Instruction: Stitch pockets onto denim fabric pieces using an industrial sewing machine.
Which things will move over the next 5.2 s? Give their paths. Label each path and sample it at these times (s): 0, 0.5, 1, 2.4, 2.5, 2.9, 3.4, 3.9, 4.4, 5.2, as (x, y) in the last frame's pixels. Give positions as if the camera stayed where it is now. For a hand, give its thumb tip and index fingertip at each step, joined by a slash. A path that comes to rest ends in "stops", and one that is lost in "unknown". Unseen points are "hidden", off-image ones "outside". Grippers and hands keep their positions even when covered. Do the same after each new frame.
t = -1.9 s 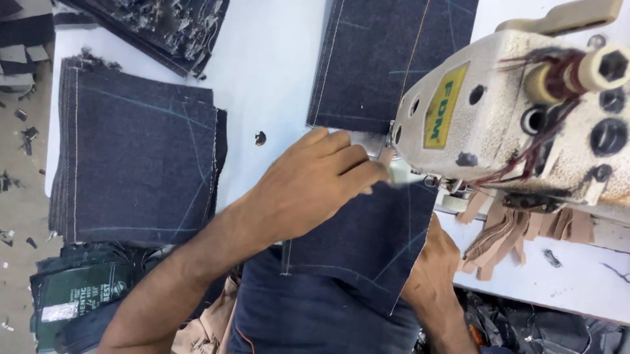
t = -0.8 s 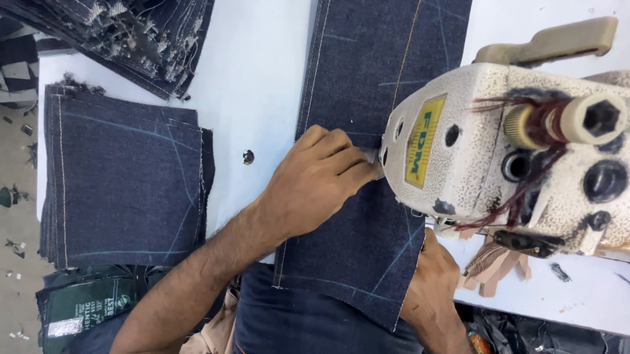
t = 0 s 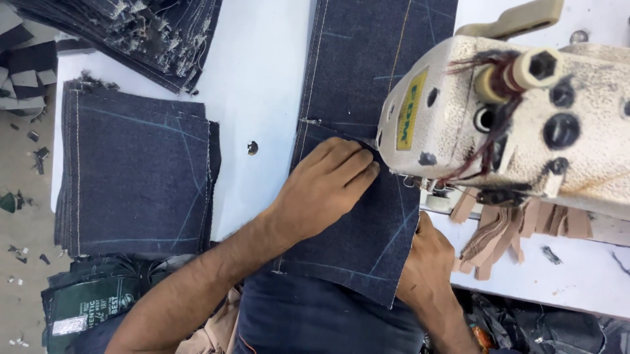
chalk-marked denim pocket piece: (348, 218) (339, 213) (340, 202) (334, 215) (333, 219) (332, 230) (331, 225) (327, 225) (326, 216) (329, 172)
small bunch of tan fabric strips: hidden hidden (390, 179) (429, 259) (425, 275) hidden hidden hidden hidden (376, 241)
left hand: (362, 182)/(371, 167) (369, 211)/(371, 169) (370, 204)/(371, 163) (325, 263)/(346, 241) (327, 258)/(342, 242) (334, 253)/(338, 235) (334, 255)/(337, 243) (334, 256)/(337, 244) (330, 257)/(335, 245) (329, 247)/(346, 232)
right hand: (374, 253)/(381, 235) (444, 236)/(456, 218) (380, 197)/(385, 174) (407, 276)/(416, 258) (403, 287)/(411, 275) (366, 281)/(357, 263) (348, 274)/(348, 256) (348, 274)/(349, 257) (355, 279)/(359, 259) (366, 250)/(364, 235)

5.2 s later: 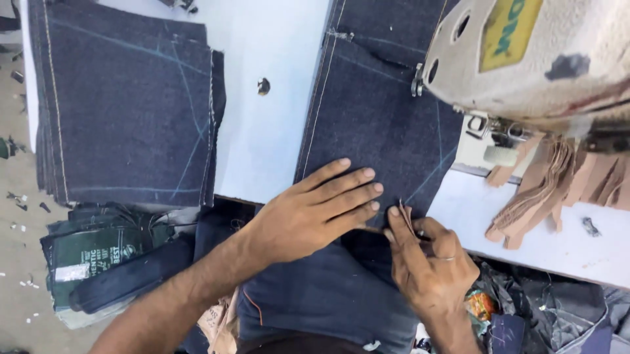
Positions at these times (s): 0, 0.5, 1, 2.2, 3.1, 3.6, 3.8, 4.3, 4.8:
chalk-marked denim pocket piece: (379, 133) (395, 83) (419, 23) (399, 84) stops
small bunch of tan fabric strips: (407, 218) (422, 186) hidden (406, 252) (403, 263) (397, 252) (396, 247) (391, 245) (399, 245)
left hand: (352, 223)/(373, 207) (365, 191)/(387, 176) (386, 138)/(402, 118) (391, 249)/(398, 195) (396, 282)/(412, 247) (386, 255)/(396, 246) (379, 253)/(395, 230) (374, 250)/(382, 238) (376, 244)/(389, 226)
right hand: (393, 227)/(394, 211) (413, 204)/(411, 178) (433, 148)/(429, 124) (418, 245)/(423, 222) (443, 269)/(437, 244) (399, 256)/(405, 235) (402, 253)/(406, 243) stops

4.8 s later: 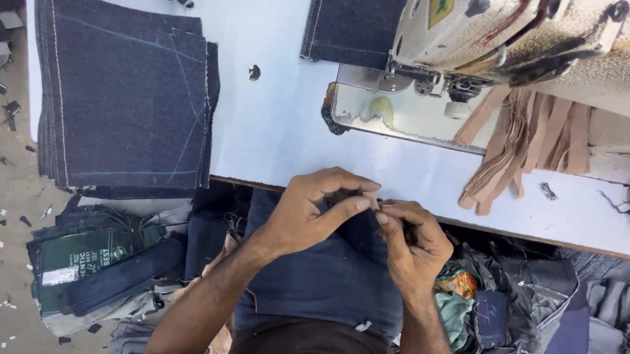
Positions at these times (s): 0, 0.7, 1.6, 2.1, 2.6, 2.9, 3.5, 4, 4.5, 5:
chalk-marked denim pocket piece: (131, 100) (131, 100) (131, 100) (131, 100) (131, 100) (131, 100) (135, 98) (132, 108) (287, 156) (328, 171)
tan fabric strip: (371, 200) (379, 201) (391, 224) (378, 172) (375, 163) (371, 169) (365, 160) (370, 148) (373, 144) (380, 125)
small bunch of tan fabric strips: (384, 209) (390, 207) (398, 203) (445, 180) (402, 146) (401, 144) (391, 142) (391, 138) (395, 141) hidden
left hand: (362, 202)/(373, 187) (374, 212)/(379, 199) (379, 236)/(386, 225) (385, 123)/(385, 113) (367, 104)/(373, 87) (124, 53)/(81, 14) (70, 73)/(32, 56) (84, 71)/(66, 70) (261, 111)/(243, 82) (343, 124)/(349, 88)
right hand: (383, 215)/(389, 210) (387, 213)/(394, 206) (395, 225)/(398, 202) (420, 194)/(422, 182) (377, 155)/(388, 136) (377, 154)/(381, 129) (368, 154)/(373, 131) (364, 159)/(381, 129) (373, 168)/(390, 142) (389, 180)/(398, 145)

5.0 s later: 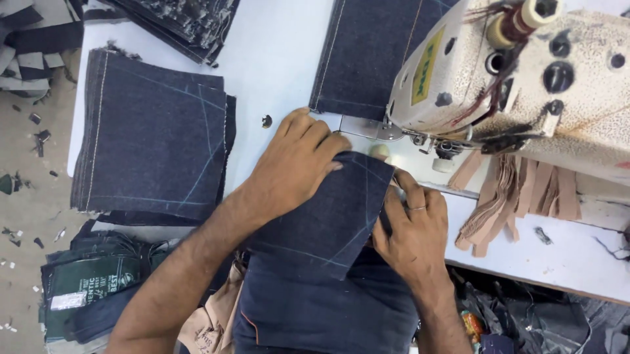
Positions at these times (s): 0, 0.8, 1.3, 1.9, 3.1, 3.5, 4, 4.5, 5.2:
chalk-marked denim pocket piece: (325, 211) (346, 203) (353, 200) (354, 201) (353, 201) (352, 202) (354, 200) (354, 189) (356, 180)
tan fabric strip: (373, 172) (384, 143) (386, 138) (386, 137) hidden hidden hidden hidden hidden
left hand: (340, 169)/(345, 140) (367, 160)/(380, 150) (369, 155)/(380, 144) (372, 156)/(381, 145) (377, 155)/(379, 144) (381, 157)/(383, 141) (372, 163)/(379, 147) (374, 188)/(379, 152) (375, 174)/(380, 136)
right hand: (382, 221)/(389, 190) (378, 222)/(387, 199) (383, 228)/(388, 210) (381, 229)/(388, 212) (378, 229)/(387, 211) (377, 230)/(387, 212) (379, 229)/(387, 208) (447, 214)/(455, 197) (383, 177)/(392, 145)

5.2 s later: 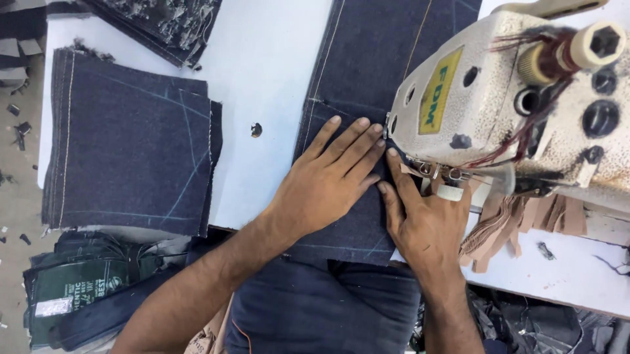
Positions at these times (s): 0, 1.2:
chalk-marked denim pocket piece: (354, 192) (355, 172)
small bunch of tan fabric strips: (411, 172) (425, 295)
left hand: (375, 182)/(379, 142) (330, 249)/(345, 232)
right hand: (383, 187)/(393, 153) (396, 268)/(403, 248)

